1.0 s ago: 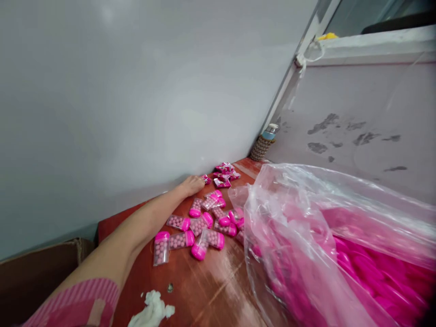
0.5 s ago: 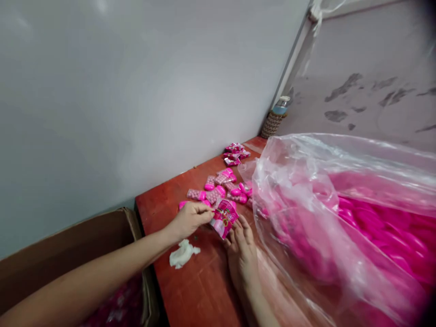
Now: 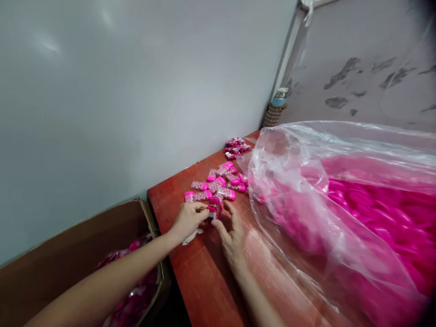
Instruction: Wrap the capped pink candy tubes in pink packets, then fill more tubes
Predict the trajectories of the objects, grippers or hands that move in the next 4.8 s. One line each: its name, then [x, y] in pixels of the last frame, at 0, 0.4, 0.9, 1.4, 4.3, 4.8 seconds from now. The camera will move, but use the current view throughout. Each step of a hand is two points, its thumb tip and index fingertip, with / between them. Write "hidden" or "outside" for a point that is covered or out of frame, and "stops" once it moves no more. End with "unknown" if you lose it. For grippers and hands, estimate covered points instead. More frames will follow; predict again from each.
stack of flat pink packets: [215, 210] [215, 217] [171, 248] [154, 213] [188, 280] [225, 296]
folded bundle of pink packets: hidden hidden [216, 218] [174, 182] stops
left hand: [209, 213]/[213, 216] [210, 222]/[214, 225] [155, 243]/[161, 245] [133, 215]/[143, 213] [175, 252]/[187, 262] [187, 246]/[188, 235]
right hand: [215, 220]/[225, 202] [215, 223]/[216, 206] [212, 209]/[213, 203] [164, 178]/[171, 171] [174, 276]/[185, 282] [207, 277]/[218, 268]

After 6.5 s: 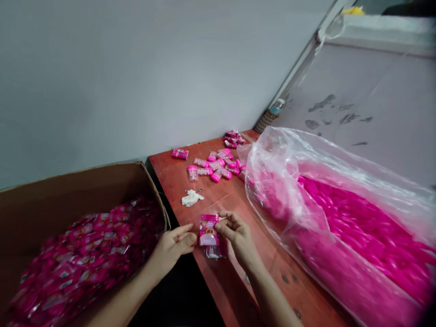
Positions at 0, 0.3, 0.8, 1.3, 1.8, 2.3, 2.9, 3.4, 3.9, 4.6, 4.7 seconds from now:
pink printed packet: [208, 230] [205, 223] [203, 219] [205, 222] [221, 227] [220, 243] [213, 240] [219, 244] [229, 258] [212, 232] [211, 230]
pink-capped candy tube: hidden hidden hidden hidden [230, 207] [221, 237] [215, 232] [250, 247] [256, 244] [248, 243] [249, 242]
left hand: [197, 237]/[202, 232] [205, 220]/[208, 227] [203, 215]/[204, 225] [204, 217]/[202, 230] [225, 233]/[230, 235] [218, 245]/[224, 240] [213, 244]/[219, 243] [221, 238]/[221, 246] [232, 256]/[233, 261] [212, 230]/[211, 233] [209, 227]/[209, 229]
right hand: [218, 223]/[221, 215] [215, 213]/[215, 208] [231, 156]/[234, 151] [243, 172]/[244, 166] [226, 217]/[227, 212] [224, 232]/[218, 223] [219, 231]/[214, 222] [245, 231]/[247, 225] [237, 261]/[238, 254] [246, 247]/[252, 251] [246, 248]/[248, 255]

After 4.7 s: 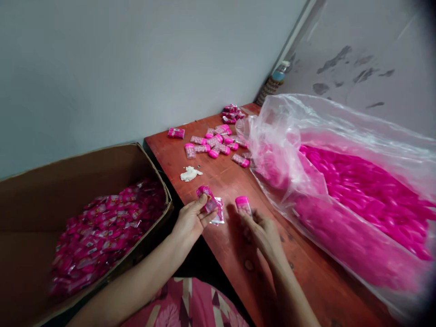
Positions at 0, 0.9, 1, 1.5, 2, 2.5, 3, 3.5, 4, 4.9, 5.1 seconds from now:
pink printed packet: [207, 199] [215, 198] [216, 197] [220, 199] [218, 203] [206, 206] hidden hidden hidden hidden hidden
pink-capped candy tube: [243, 207] [221, 217] [221, 215] [224, 214] [221, 212] [207, 210] hidden hidden hidden hidden hidden
pink printed packet: hidden hidden hidden hidden hidden hidden hidden [219, 203] [210, 203] [192, 194] [196, 193]
pink-capped candy tube: [240, 161] [240, 161] [240, 161] [240, 161] [240, 161] [240, 161] [240, 161] [240, 161] [238, 158] [235, 181] [226, 204]
left hand: [205, 196]/[205, 198] [219, 200]/[219, 203] [223, 205]/[222, 203] [228, 211]/[227, 217] [226, 211]/[226, 221] [214, 215]/[216, 220] [218, 213]/[219, 203] [219, 210]/[215, 192] [214, 198]/[213, 205] [192, 191]/[192, 192] [192, 189]/[193, 190]
right hand: [241, 212]/[243, 219] [220, 223]/[218, 224] [220, 224]/[220, 223] [221, 223]/[223, 225] [219, 224]/[221, 226] [221, 219]/[223, 216] [235, 215]/[233, 215] [227, 202]/[230, 195] [237, 156]/[239, 156] [232, 185]/[236, 190] [223, 204]/[220, 210]

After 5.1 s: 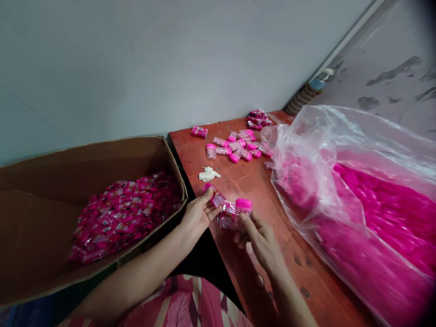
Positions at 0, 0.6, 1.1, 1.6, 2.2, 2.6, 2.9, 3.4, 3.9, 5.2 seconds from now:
pink printed packet: [214, 195] [227, 195] [230, 197] [229, 199] [227, 198] [222, 198] [224, 204] hidden hidden hidden
pink-capped candy tube: [243, 212] [232, 217] [233, 221] [234, 217] [231, 215] [228, 216] [228, 211] hidden hidden hidden
pink printed packet: hidden hidden hidden hidden hidden hidden hidden hidden [238, 211] [222, 197]
left hand: [212, 190]/[212, 192] [227, 195]/[229, 198] [239, 206]/[235, 215] [238, 207]/[233, 214] [234, 207]/[231, 211] [232, 209]/[230, 214] [234, 218]/[233, 223] [233, 219]/[235, 207] [237, 215]/[235, 196] [223, 195]/[224, 202]
right hand: [244, 212]/[238, 218] [231, 221]/[226, 225] [232, 219]/[227, 226] [231, 219]/[230, 225] [229, 221]/[228, 229] [236, 226]/[230, 221] [232, 221]/[235, 217] [252, 223]/[248, 227] [246, 210]/[250, 203] [256, 169]/[253, 161]

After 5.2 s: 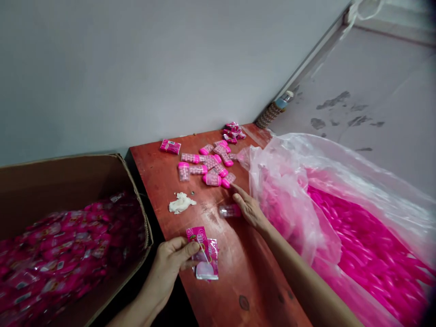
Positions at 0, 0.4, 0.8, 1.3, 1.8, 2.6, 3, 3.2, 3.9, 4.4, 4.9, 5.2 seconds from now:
pink printed packet: [198, 243] [196, 242] [195, 239] [197, 243] [193, 240] [185, 244] [184, 237] [190, 235] [202, 243] [208, 245] [204, 250] [205, 252]
pink-capped candy tube: hidden hidden hidden [268, 208] [252, 226] [243, 209] [244, 226] [216, 275] [211, 271] [216, 282] [215, 292] [214, 283]
pink-capped candy tube: hidden [258, 222] [252, 241] [248, 245] stops
pink-capped candy tube: [230, 211] [216, 225] stops
large clear bag of pink caps: [344, 232] [352, 233] [367, 257] [385, 264] [402, 287] [408, 306] stops
left hand: [200, 242]/[200, 249] [196, 242]/[197, 248] [195, 243]/[195, 245] [197, 247]/[197, 248] [193, 243]/[193, 244] [184, 242]/[184, 242] [181, 234]/[182, 234] [187, 234]/[189, 235] [212, 260]/[210, 260] [217, 267]/[213, 275] [214, 269]/[209, 282] [217, 275]/[213, 286]
right hand: [235, 193]/[231, 183] [262, 204]/[257, 198] [254, 244]/[244, 231] [268, 209]/[277, 199] [277, 226]/[272, 214] [239, 214]/[245, 201] [241, 226]/[236, 234] [214, 284]/[210, 286] [207, 280]/[204, 285] [213, 280]/[208, 285] unknown

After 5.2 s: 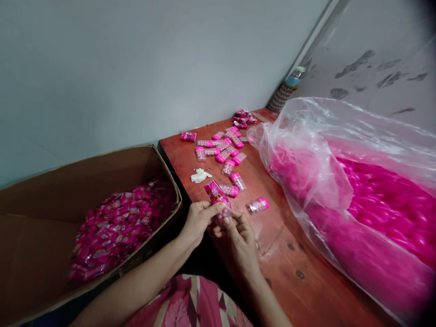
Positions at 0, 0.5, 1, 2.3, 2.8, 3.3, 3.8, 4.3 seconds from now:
pink printed packet: [216, 194] [214, 204] hidden hidden hidden hidden hidden hidden
pink printed packet: hidden hidden hidden [222, 216] [215, 199] [222, 199] [227, 199] [221, 202]
pink-capped candy tube: [258, 205] [258, 205] [258, 205] [259, 203] [238, 219] [228, 219] [229, 219] [223, 214]
left hand: [223, 203]/[222, 214] [223, 215]/[224, 227] [193, 205]/[198, 195] [226, 214]/[222, 220] [214, 197]/[214, 199] [220, 197]/[224, 209] [232, 210]/[228, 221] [226, 209]/[227, 213]
right hand: [226, 218]/[226, 213] [223, 222]/[226, 220] [240, 214]/[244, 212] [252, 200]/[265, 206] [236, 223]/[233, 224] [227, 224]/[224, 226] [228, 224]/[224, 228] [231, 224]/[234, 216]

